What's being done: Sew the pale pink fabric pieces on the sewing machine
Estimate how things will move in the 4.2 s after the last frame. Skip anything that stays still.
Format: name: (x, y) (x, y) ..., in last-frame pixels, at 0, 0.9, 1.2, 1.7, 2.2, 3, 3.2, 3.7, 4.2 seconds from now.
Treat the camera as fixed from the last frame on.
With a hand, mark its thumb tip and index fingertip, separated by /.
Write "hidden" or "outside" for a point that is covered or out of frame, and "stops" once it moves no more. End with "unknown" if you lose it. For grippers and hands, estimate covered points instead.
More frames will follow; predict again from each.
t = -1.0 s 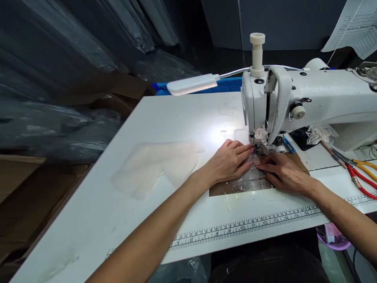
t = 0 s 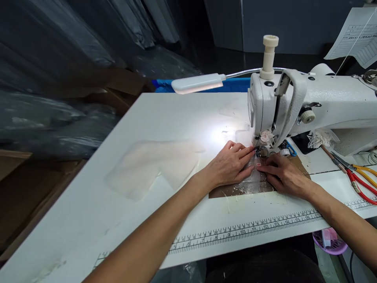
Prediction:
sheer pale pink fabric piece: (252, 173) (254, 174) (251, 166) (250, 156) (249, 156) (252, 157) (251, 157) (251, 157) (250, 154)
left hand: (253, 165)/(256, 155) (255, 166)/(256, 158) (256, 173)/(258, 169) (256, 171)/(256, 161) (250, 156)/(252, 153) (257, 173)/(257, 174) (259, 176)/(258, 177) (259, 176)/(258, 177) (255, 184)/(258, 183)
right hand: (266, 172)/(254, 170) (268, 171)/(257, 170) (268, 172)/(256, 170) (267, 171)/(254, 166) (274, 160)/(262, 157) (268, 166)/(257, 159) (268, 168)/(256, 162) (269, 168)/(256, 164) (268, 171)/(256, 167)

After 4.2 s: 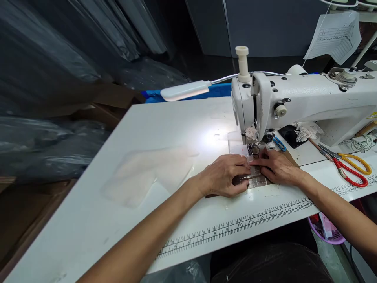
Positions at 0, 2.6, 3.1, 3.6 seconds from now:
sheer pale pink fabric piece: (241, 153) (233, 141) (230, 136) (229, 123)
left hand: (247, 180)/(250, 179) (245, 163)/(244, 147) (246, 162)/(246, 152) (229, 113)/(230, 121)
right hand: (260, 167)/(249, 165) (264, 153)/(262, 161) (260, 159)/(254, 155) (262, 159)/(252, 152)

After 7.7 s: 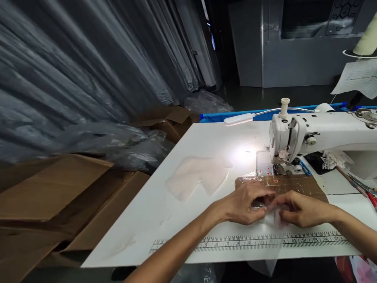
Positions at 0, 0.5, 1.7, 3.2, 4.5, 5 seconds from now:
sheer pale pink fabric piece: (273, 220) (272, 188) (253, 186) (261, 188) stops
left hand: (265, 205)/(279, 195) (265, 183)/(266, 174) (259, 193)/(257, 180) (254, 184)/(250, 168) (257, 180)/(249, 167) (251, 173)/(248, 166)
right hand: (281, 215)/(270, 217) (280, 186)/(280, 183) (254, 184)/(253, 182) (282, 190)/(271, 184) (282, 187)/(272, 185) (284, 197)/(272, 197)

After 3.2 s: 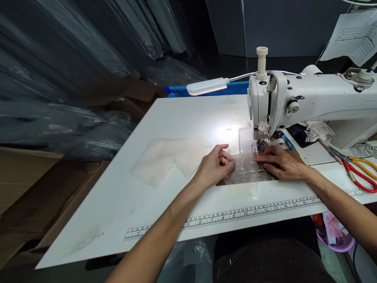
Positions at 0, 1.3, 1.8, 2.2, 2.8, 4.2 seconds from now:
sheer pale pink fabric piece: (243, 166) (245, 166) (243, 166) (250, 164) stops
left hand: (235, 163)/(230, 147) (238, 158)/(230, 146) (231, 151)/(228, 144) (253, 162)/(254, 158) (254, 158)/(257, 147) (255, 158)/(257, 147)
right hand: (264, 166)/(253, 161) (264, 164)/(254, 162) (266, 173)/(254, 173) (266, 174)/(255, 173) (265, 165)/(255, 161) (265, 164)/(254, 162)

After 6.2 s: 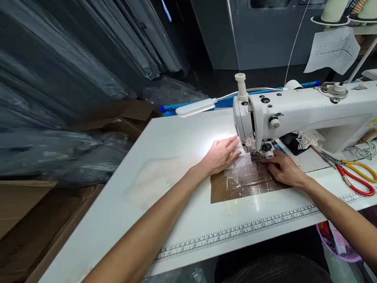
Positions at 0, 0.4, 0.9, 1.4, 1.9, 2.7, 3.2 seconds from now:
sheer pale pink fabric piece: (242, 161) (244, 160) (243, 161) (243, 162) (242, 160) (239, 153) (237, 151)
left hand: (239, 150)/(239, 148) (251, 180)/(254, 177) (250, 176)/(250, 177) (250, 176)/(251, 178) (250, 181)/(248, 184) (248, 184)/(252, 172) (248, 179)/(252, 164)
right hand: (269, 163)/(258, 162) (267, 163)/(257, 164) (265, 167)/(254, 166) (263, 171)/(251, 166) (263, 172)/(253, 170) (259, 172)/(249, 167) (260, 170)/(250, 165)

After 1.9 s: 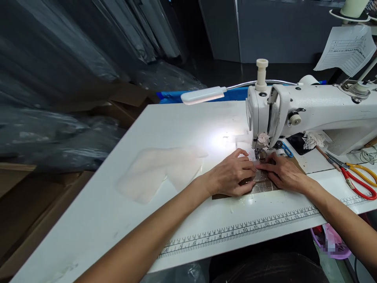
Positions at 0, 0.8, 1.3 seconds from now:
sheer pale pink fabric piece: (247, 156) (244, 149) (242, 146)
left hand: (255, 179)/(253, 181) (252, 181)/(256, 169) (252, 176)/(257, 161)

